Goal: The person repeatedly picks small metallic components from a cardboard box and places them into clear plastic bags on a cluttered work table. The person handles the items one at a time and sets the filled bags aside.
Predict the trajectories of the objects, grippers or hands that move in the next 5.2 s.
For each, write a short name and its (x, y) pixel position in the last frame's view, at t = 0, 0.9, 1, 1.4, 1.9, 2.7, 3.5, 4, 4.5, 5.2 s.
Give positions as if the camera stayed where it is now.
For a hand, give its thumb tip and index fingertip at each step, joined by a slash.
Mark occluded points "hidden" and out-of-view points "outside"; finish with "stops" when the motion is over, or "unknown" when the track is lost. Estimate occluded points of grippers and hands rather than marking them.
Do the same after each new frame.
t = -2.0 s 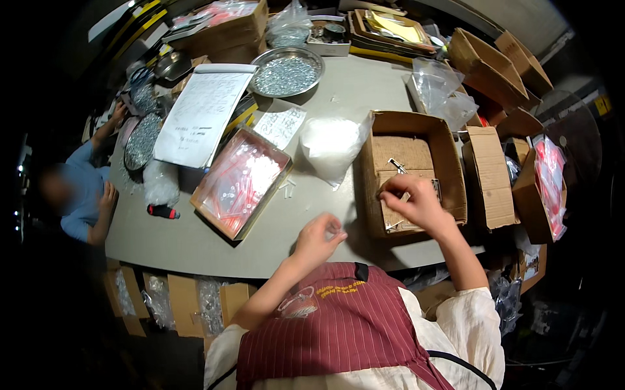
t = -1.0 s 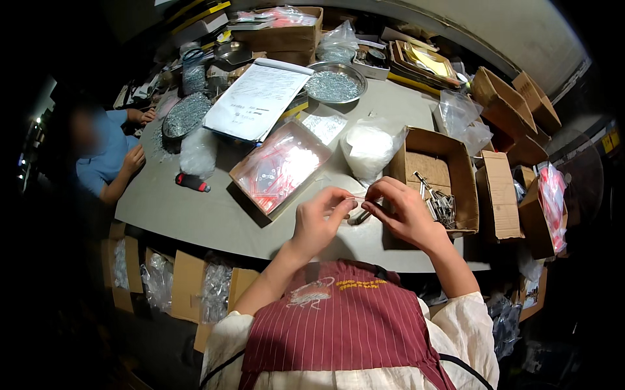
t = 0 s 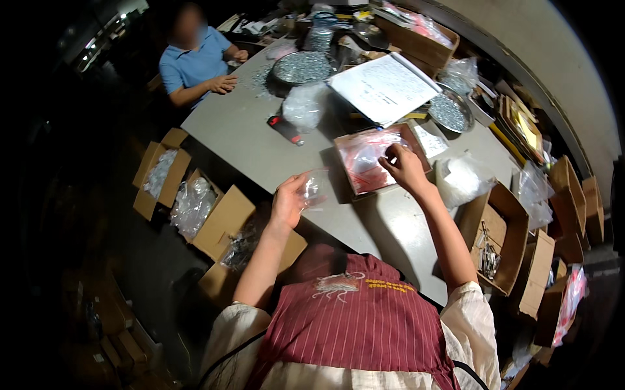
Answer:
small clear zip bag: hidden (379, 188) (386, 201) (376, 216) (379, 211) (402, 216) (408, 233) (403, 231) (404, 233) (409, 230)
bunch of slim metal parts: hidden hidden hidden hidden hidden hidden hidden (474, 240) (473, 228) (470, 227)
small white plastic pieces: (412, 192) (412, 192) (412, 192) (412, 192) (412, 192) (413, 213) hidden hidden hidden hidden
left hand: (302, 175)/(311, 176) (376, 191)/(378, 171) (380, 198)/(383, 190) (382, 209)/(376, 206) (383, 212)/(375, 208) (397, 220)/(404, 208) (408, 239)/(409, 230) (408, 237)/(405, 230) (409, 239)/(406, 232) (413, 236)/(411, 228)
right hand: (380, 162)/(389, 157) (392, 182)/(391, 187) (401, 193)/(401, 194) (415, 215)/(423, 212) (408, 212)/(415, 211) (424, 226)/(419, 212) (486, 235)/(488, 234) (480, 247)/(479, 248) (474, 227)/(480, 226) (484, 229)/(484, 220)

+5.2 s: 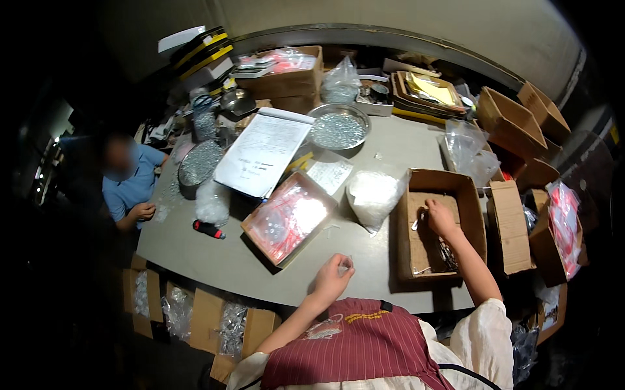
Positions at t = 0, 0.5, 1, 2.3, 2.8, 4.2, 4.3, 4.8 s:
small clear zip bag: (345, 266) (344, 267) (356, 265) (362, 275) (350, 272) hidden hidden hidden
bunch of slim metal parts: (418, 220) (413, 221) (419, 214) (362, 278) hidden hidden hidden hidden
left hand: (351, 269)/(346, 264) (353, 270)/(349, 260) (365, 269)/(361, 260) (373, 269)/(368, 257) (359, 276)/(359, 264) (232, 300)/(231, 299) (235, 294)/(234, 292) (281, 246)/(272, 230)
right hand: (432, 214)/(428, 205) (423, 210)/(425, 207) (427, 204)/(431, 202) (370, 261)/(375, 254) (368, 273)/(356, 266) (295, 222)/(292, 215) (293, 219)/(291, 216) (310, 226)/(307, 231)

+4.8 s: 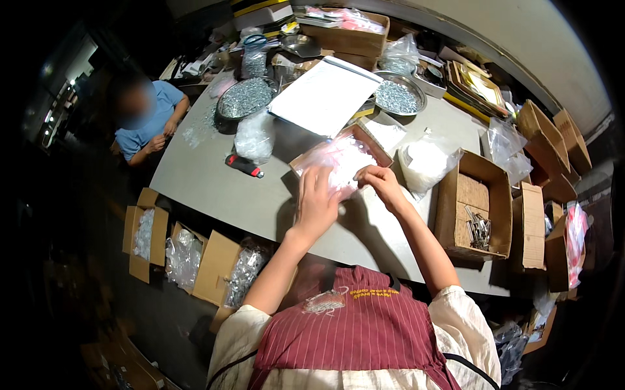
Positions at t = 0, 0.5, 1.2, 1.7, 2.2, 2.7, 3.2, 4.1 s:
small clear zip bag: (348, 186) (355, 231) (371, 226) (382, 224) (393, 224) (403, 238) (408, 234) (384, 230)
small white plastic pieces: hidden (381, 185) (394, 204) (396, 203) hidden hidden hidden hidden
left hand: (336, 191)/(332, 172) (352, 217)/(355, 213) (375, 222)/(371, 221) (381, 229)/(380, 220) (387, 232)/(393, 217) (395, 238)/(405, 221) (400, 233)/(411, 218) (392, 235)/(387, 230)
right hand: (364, 178)/(358, 183) (378, 190)/(387, 182) (398, 212)/(401, 206) (401, 208)/(404, 205) (407, 228)/(404, 217) (415, 256)/(404, 241) (417, 258)/(408, 238) (473, 205)/(471, 193)

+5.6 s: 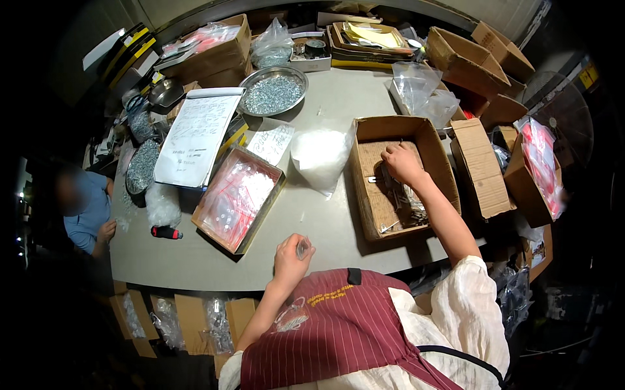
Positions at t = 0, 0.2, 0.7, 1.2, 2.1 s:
right hand: (388, 162)/(387, 160) (387, 164)/(386, 162) (388, 163)/(389, 163) (390, 164)/(389, 164) (416, 140)/(417, 135)

